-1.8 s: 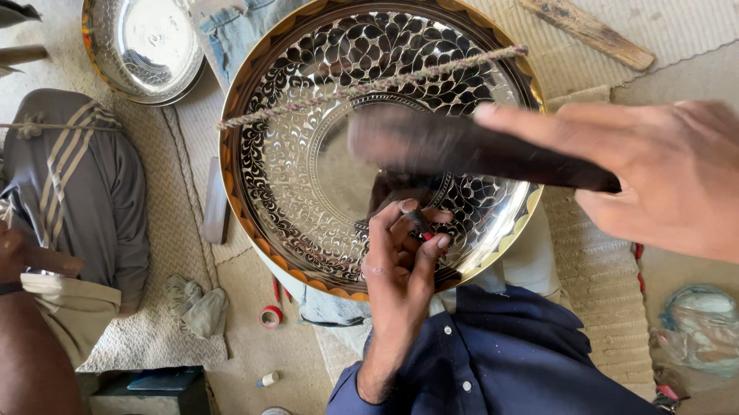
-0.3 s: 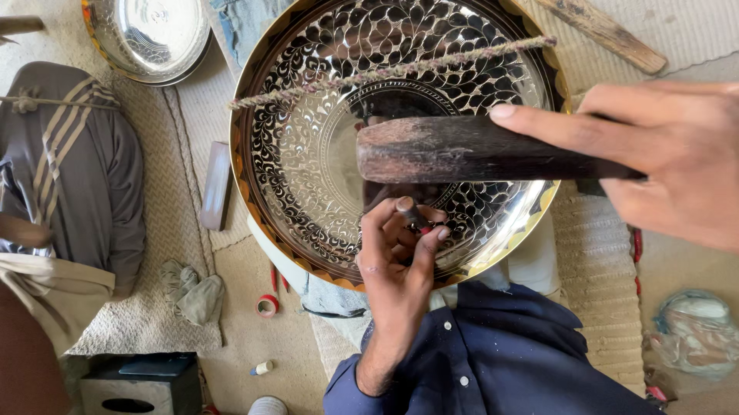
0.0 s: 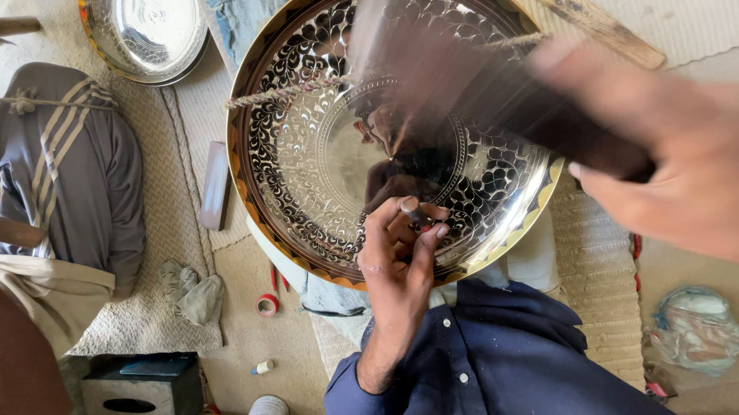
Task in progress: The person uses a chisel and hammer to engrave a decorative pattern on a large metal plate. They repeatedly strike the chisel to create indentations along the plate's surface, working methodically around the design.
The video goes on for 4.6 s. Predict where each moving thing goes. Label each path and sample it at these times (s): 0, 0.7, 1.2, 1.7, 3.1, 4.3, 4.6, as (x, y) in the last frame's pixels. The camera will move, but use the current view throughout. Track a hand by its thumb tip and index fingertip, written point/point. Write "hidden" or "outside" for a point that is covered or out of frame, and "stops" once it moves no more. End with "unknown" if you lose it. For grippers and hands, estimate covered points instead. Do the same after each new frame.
dark wooden mallet stick: (502, 98) (492, 164) (491, 149) (495, 154) (506, 159) (511, 142) (510, 155)
right hand: (571, 169)/(524, 90) (603, 174)/(502, 128) (597, 175)/(506, 114) (604, 171)/(505, 126) (609, 180)/(505, 127) (614, 167)/(517, 121) (609, 173)/(525, 112)

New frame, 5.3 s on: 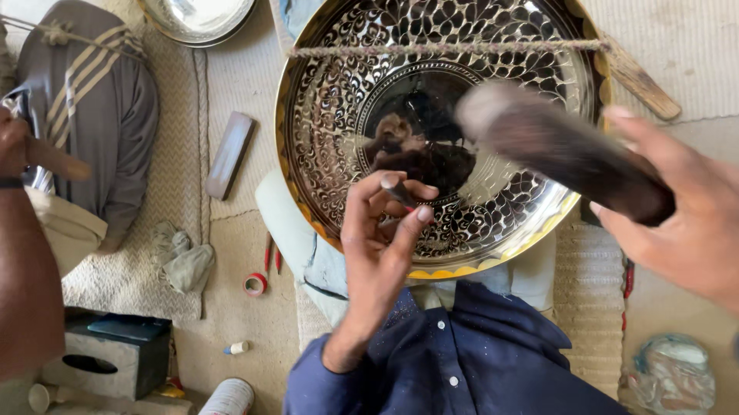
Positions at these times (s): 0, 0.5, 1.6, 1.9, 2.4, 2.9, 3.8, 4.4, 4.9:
dark wooden mallet stick: (566, 152) (630, 251) (672, 235) (708, 289) (596, 199) (690, 142) (613, 170) (612, 171) (632, 144)
metal chisel with red band: (402, 196) hidden (504, 204) (510, 213) (508, 214) (509, 197) (506, 200) (505, 200) (487, 191)
left hand: (429, 207)/(402, 171) outside (497, 236)/(522, 181) (499, 240)/(528, 184) (503, 235)/(531, 187) (500, 225)/(515, 169) (498, 225)/(516, 176) (497, 228)/(515, 177) (488, 214)/(486, 165)
right hand: (602, 202)/(612, 118) (556, 250)/(656, 221) (593, 282)/(635, 259) (653, 271)/(671, 272) (636, 253)/(655, 202) (636, 231)/(652, 175) (656, 223)/(658, 157) (661, 225)/(652, 158) (668, 195)/(690, 131)

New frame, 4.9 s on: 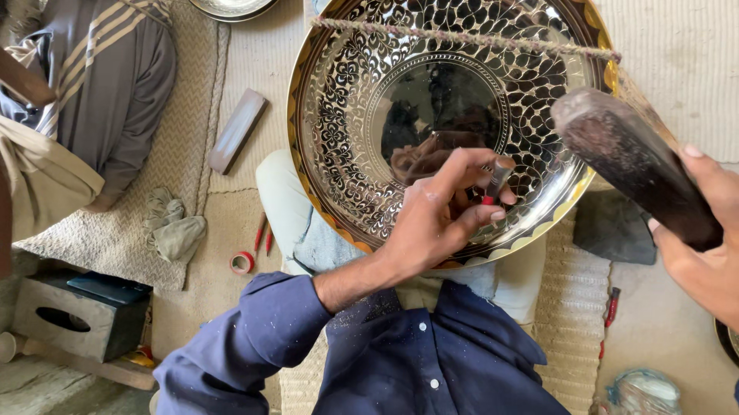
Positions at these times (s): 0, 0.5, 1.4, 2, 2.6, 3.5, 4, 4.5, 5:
dark wooden mallet stick: (637, 168) (605, 152) (570, 154) (582, 153) (591, 158) (636, 237) (723, 346) (656, 249) (732, 246)
metal chisel with red band: (495, 183) (501, 187) (490, 184) (492, 183) (493, 183) (515, 200) (532, 227) (537, 231) (538, 220)
left hand: (492, 208)/(499, 158) (497, 211)/(508, 159) (493, 206)/(487, 157) (491, 207)/(485, 155) (495, 205)/(493, 156) (511, 234)/(532, 173) (519, 253)/(564, 208) (518, 255)/(568, 215) (520, 245)/(563, 197)
right hand: (666, 223)/(695, 161) (651, 211)/(642, 161) (641, 199)/(635, 110) (651, 203)/(651, 113) (660, 206)/(651, 124) (543, 270)/(605, 235) (678, 330)/(687, 340) (664, 305)/(729, 260) (666, 291)/(698, 263)

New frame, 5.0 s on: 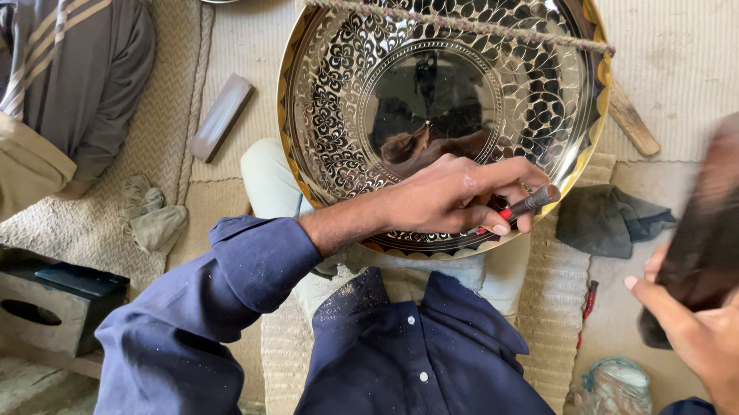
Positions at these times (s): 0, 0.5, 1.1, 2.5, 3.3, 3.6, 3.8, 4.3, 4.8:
dark wooden mallet stick: (701, 236) (638, 223) (698, 188) (667, 217) (648, 179) (696, 140) (711, 134) (613, 176) (694, 135)
metal chisel with red band: (525, 206) (526, 206) (526, 205) (522, 196) (521, 186) stops
left hand: (507, 231)/(551, 183) (506, 227)/(552, 183) (510, 233)/(549, 191) (506, 223)/(545, 164) (505, 214)/(537, 157) stops
right hand: (639, 279)/(669, 252) (643, 263)/(668, 244) (647, 260)/(670, 245) (588, 260)/(631, 248) (656, 254)/(699, 193) (653, 229)/(677, 196) (653, 231)/(666, 203) (654, 232)/(657, 206) (651, 220)/(658, 204)

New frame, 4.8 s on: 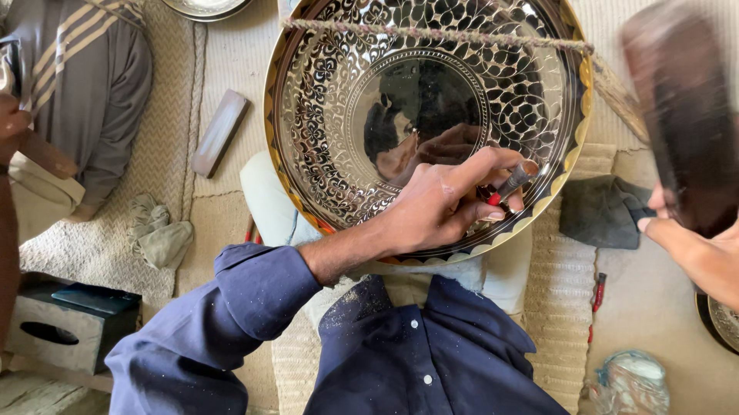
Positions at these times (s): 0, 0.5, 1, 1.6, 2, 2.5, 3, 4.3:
dark wooden mallet stick: (684, 121) (678, 113) (712, 167) (588, 151) (595, 155) (676, 107) (593, 161) (701, 217)
metal chisel with red band: (510, 184) (507, 177) (501, 173) (499, 174) (499, 174) (502, 170) (498, 176) (522, 208)
left hand: (495, 211)/(522, 157) (492, 205)/(511, 150) (492, 198)/(507, 143) (495, 200)/(507, 144) (491, 195)/(505, 143) (494, 197)/(508, 143) (492, 192)/(507, 148) (510, 228)/(543, 182)
right hand: (647, 210)/(653, 193) (647, 212)/(660, 172) (639, 191)/(663, 175) (648, 196)/(637, 153) (655, 208)/(652, 172) (653, 205)/(652, 171) (642, 203)/(655, 133) (626, 278)/(672, 257)

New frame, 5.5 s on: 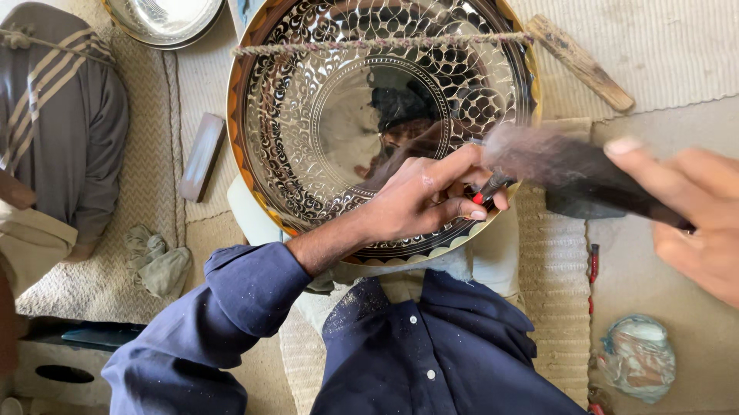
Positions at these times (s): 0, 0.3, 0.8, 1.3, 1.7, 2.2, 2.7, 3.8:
dark wooden mallet stick: (589, 175) (647, 145) (604, 172) (644, 139) (595, 147) (579, 141) (605, 114) (631, 113)
metal chisel with red band: (490, 188) (493, 189) (493, 188) (492, 187) (480, 164) (484, 171) stops
left hand: (480, 212)/(505, 163) (484, 214)/(505, 165) (480, 214)/(509, 163) (480, 210)/(505, 163) (477, 193)/(487, 138) (483, 198)/(491, 141) (480, 200)/(487, 141) (479, 199)/(494, 146)
right hand: (657, 213)/(647, 147) (662, 211)/(670, 132) (675, 208)/(662, 144) (681, 204)/(640, 156) (655, 195)/(634, 133) (641, 183)/(647, 101) (637, 187)/(601, 99) (662, 175)/(655, 106)

